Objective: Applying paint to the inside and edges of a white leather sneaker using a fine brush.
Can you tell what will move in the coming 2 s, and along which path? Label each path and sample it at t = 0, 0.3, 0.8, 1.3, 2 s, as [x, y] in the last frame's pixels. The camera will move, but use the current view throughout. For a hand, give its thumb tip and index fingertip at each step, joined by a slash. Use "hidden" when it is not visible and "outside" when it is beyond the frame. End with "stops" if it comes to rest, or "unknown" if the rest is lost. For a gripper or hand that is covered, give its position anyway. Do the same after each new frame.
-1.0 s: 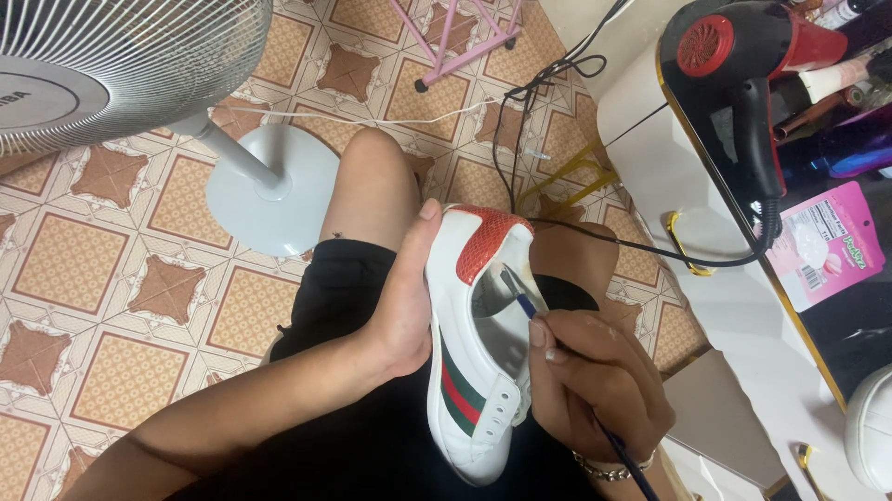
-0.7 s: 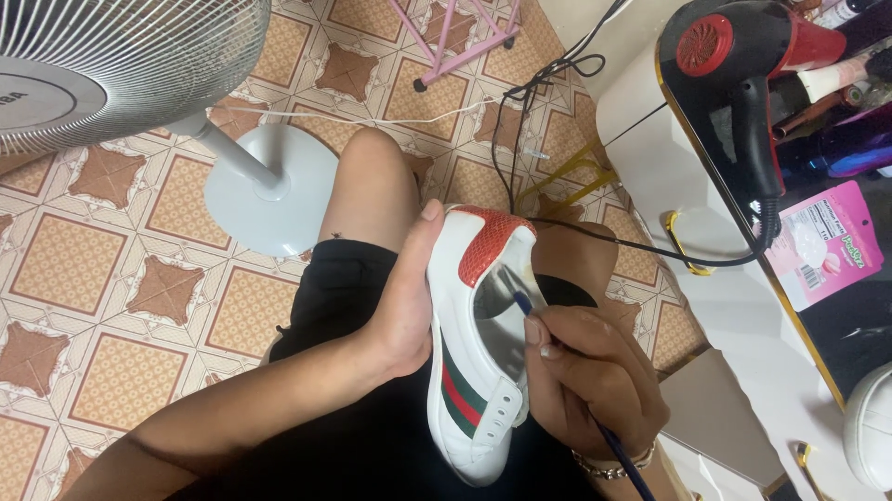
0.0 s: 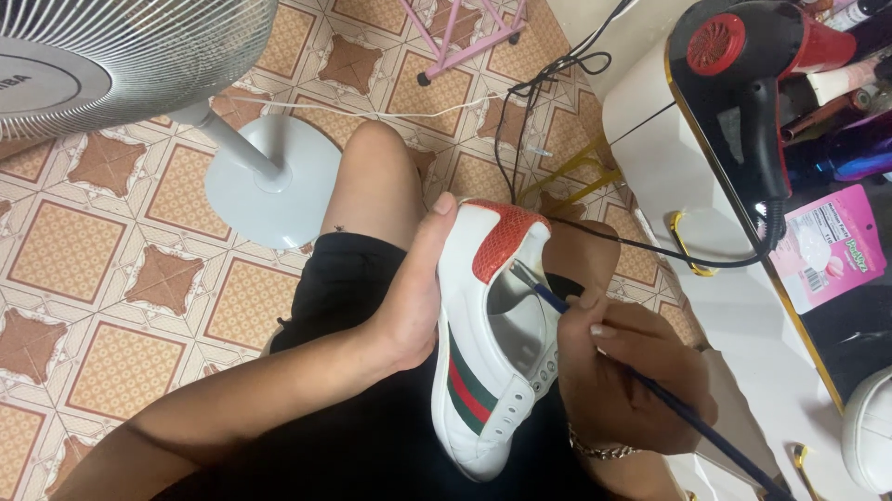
white sneaker with red heel: [488, 338] [488, 339] [490, 340] [488, 340] [449, 315]
blue fine paintbrush: [648, 385] [662, 390] [648, 391] [630, 384] [823, 411]
left hand: [442, 203]/[509, 227] [441, 204]/[508, 228] [443, 203]/[510, 227] [439, 204]/[505, 227] [398, 185]/[467, 211]
right hand: [573, 298]/[611, 327] [555, 301]/[598, 329] [566, 309]/[610, 332] [572, 325]/[615, 357] [785, 334]/[816, 375]

